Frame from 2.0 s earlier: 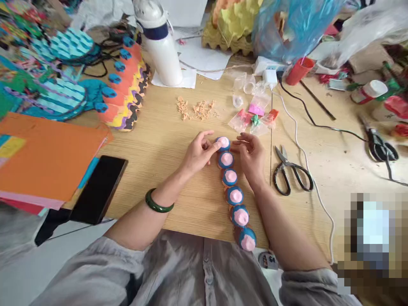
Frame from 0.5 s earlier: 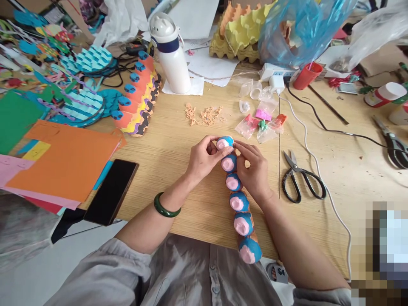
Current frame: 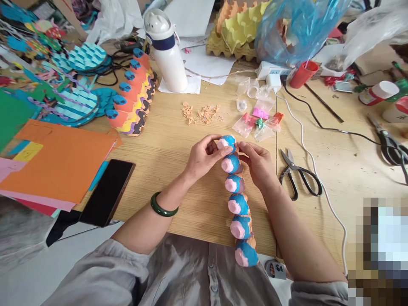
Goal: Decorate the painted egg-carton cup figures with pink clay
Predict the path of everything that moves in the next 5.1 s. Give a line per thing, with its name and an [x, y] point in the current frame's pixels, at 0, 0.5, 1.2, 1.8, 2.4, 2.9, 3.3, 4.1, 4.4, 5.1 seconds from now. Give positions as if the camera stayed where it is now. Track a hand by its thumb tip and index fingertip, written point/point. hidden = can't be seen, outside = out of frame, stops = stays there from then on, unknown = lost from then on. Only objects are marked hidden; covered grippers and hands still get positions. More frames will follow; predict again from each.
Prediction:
blue and pink egg-carton cup strip: [237, 195] [238, 201] [236, 202] [234, 203] [236, 203] [230, 201] [227, 203] [225, 203] [224, 201] [227, 187]
left hand: [232, 148]/[225, 140] [234, 155]/[229, 144] [234, 153]/[229, 145] [234, 151]/[228, 150] [234, 155]/[229, 149] [232, 150]/[227, 147] [234, 152]/[228, 148] [233, 151]/[226, 150] [233, 151]/[226, 150] [225, 144]/[217, 142]
right hand: [239, 142]/[235, 147] [236, 148]/[239, 153] [238, 149]/[237, 154] [237, 156]/[236, 152] [240, 149]/[238, 155] [235, 156]/[235, 156] [237, 159]/[235, 158] [237, 157]/[235, 159] [233, 159]/[233, 159] [238, 142]/[237, 146]

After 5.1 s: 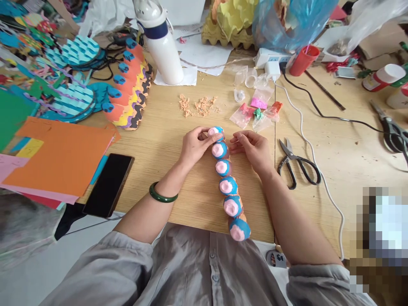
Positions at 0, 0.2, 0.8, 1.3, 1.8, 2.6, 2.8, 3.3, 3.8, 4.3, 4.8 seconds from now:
blue and pink egg-carton cup strip: [226, 178] [227, 177] [227, 175] [227, 175] [227, 175] [227, 175] [227, 175] [227, 175] [220, 161] [212, 148] [208, 145]
left hand: [222, 135]/[215, 133] [223, 137]/[214, 130] [214, 125]/[218, 115] [225, 137]/[235, 124] [225, 135]/[226, 136] [219, 127]/[218, 129] [206, 124]/[206, 122] [224, 156]/[204, 160] [224, 132]/[211, 142] [209, 119]/[201, 132] [209, 118]/[201, 129]
right hand: [235, 132]/[234, 137] [233, 134]/[232, 139] [239, 132]/[237, 133] [224, 144]/[224, 144] [226, 138]/[228, 139] [232, 135]/[232, 141] [238, 128]/[232, 134] [229, 134]/[231, 141] [244, 125]/[239, 138] [223, 143]/[224, 144] [222, 147]/[221, 143]

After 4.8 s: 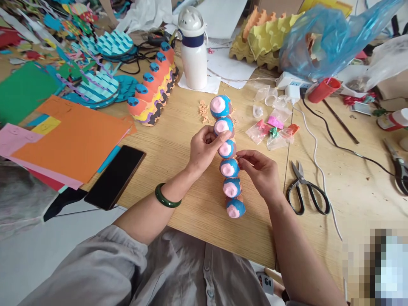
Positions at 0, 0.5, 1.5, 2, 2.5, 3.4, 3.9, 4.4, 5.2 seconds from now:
right hand: [237, 160]/[236, 156] [239, 157]/[233, 162] [239, 157]/[237, 168] [239, 164]/[236, 167] [237, 159]/[235, 164] [237, 161]/[239, 170] [237, 162]/[237, 170] [242, 160]/[234, 166] [238, 164]/[238, 172]

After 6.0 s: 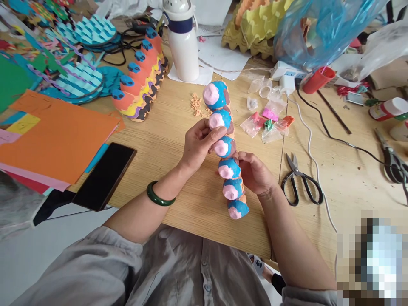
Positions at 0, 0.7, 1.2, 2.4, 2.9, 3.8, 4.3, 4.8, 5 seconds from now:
blue and pink egg-carton cup strip: [227, 157] [227, 158] [225, 159] [227, 159] [225, 156] [226, 157] [229, 151] [221, 149] [226, 147]
left hand: [226, 126]/[216, 136] [225, 124]/[216, 134] [225, 122]/[217, 134] [226, 126]/[217, 136] [229, 126]/[214, 136] [227, 124]/[218, 135] [223, 120]/[211, 137] [220, 125]/[203, 137] [222, 126]/[205, 139]
right hand: [236, 152]/[235, 163] [237, 154]/[231, 164] [241, 152]/[232, 165] [234, 160]/[235, 170] [239, 147]/[229, 160] [231, 158]/[233, 166] [238, 147]/[234, 157] [221, 160]/[224, 148] [223, 156]/[227, 148]

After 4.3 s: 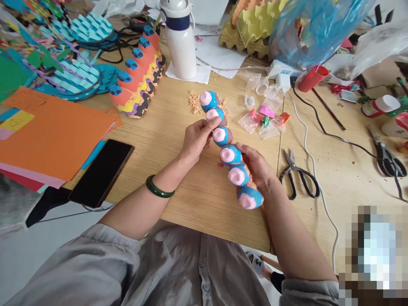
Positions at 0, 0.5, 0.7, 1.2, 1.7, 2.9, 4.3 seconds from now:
blue and pink egg-carton cup strip: [227, 145] [219, 144] [224, 143] [220, 149] [221, 148] stops
left hand: [221, 115]/[209, 132] [219, 120]/[202, 133] [220, 122]/[204, 135] [216, 125]/[202, 135] [227, 130]/[236, 114] [240, 137]/[235, 140] [224, 150]/[209, 161]
right hand: [236, 141]/[233, 151] [220, 155]/[222, 143] [222, 151]/[225, 144] [219, 153]/[222, 154] [239, 146]/[237, 136] [235, 146]/[234, 147] [236, 138]/[236, 146]

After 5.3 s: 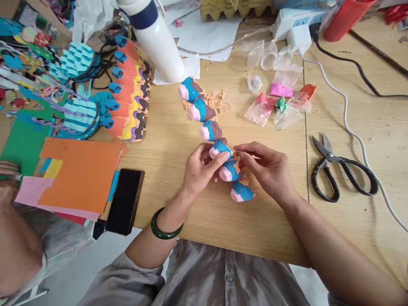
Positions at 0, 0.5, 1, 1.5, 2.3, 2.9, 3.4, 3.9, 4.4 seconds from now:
blue and pink egg-carton cup strip: [217, 141] [216, 141] [219, 143] [222, 146] [223, 148] [225, 149] [221, 146] [212, 142] [210, 141]
left hand: [229, 153]/[220, 153] [231, 152]/[220, 151] [232, 156]/[223, 153] [236, 158]/[227, 155] [236, 159]/[224, 158] [238, 164]/[227, 159] [235, 160]/[224, 158] [229, 152]/[216, 155] [227, 152]/[214, 154]
right hand: [238, 152]/[234, 151] [235, 154]/[228, 154] [233, 156]/[237, 161] [237, 156]/[239, 161] [238, 161]/[241, 165] [238, 169]/[240, 168] [242, 155]/[239, 161] [235, 161]/[228, 156] [235, 163]/[224, 156]

